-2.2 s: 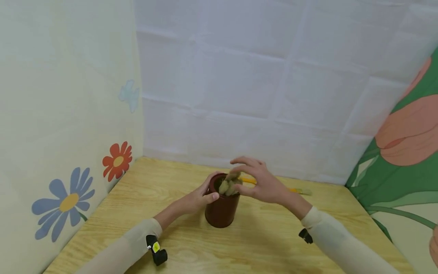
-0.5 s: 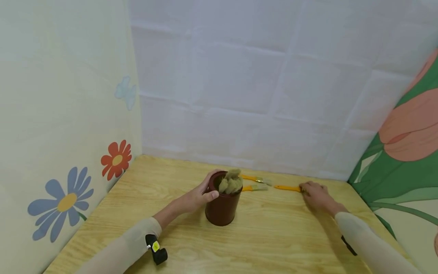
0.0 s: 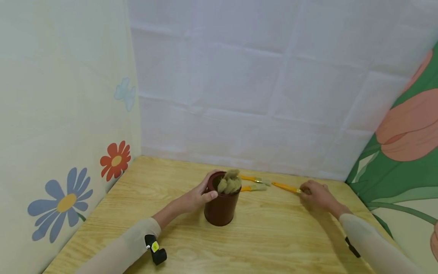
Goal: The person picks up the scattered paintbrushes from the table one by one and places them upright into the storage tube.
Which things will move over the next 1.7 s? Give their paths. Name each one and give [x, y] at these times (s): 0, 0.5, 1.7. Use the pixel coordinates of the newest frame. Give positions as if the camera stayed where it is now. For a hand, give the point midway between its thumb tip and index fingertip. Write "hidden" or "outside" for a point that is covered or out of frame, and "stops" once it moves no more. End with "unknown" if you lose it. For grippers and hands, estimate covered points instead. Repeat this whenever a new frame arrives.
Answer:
orange-handled paintbrush: [293, 190] [292, 183] [267, 154]
right hand: [292, 193] [289, 183] [269, 146]

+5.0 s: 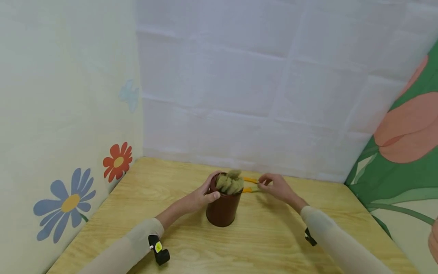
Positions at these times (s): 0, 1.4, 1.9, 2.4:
orange-handled paintbrush: [248, 190] [254, 181] [258, 179] [261, 161]
right hand: [250, 184] [256, 184] [257, 172] [261, 151]

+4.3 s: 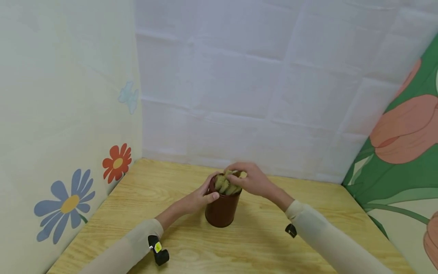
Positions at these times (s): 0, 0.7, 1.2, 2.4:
right hand: [218, 175] [231, 162] [245, 176] [256, 177]

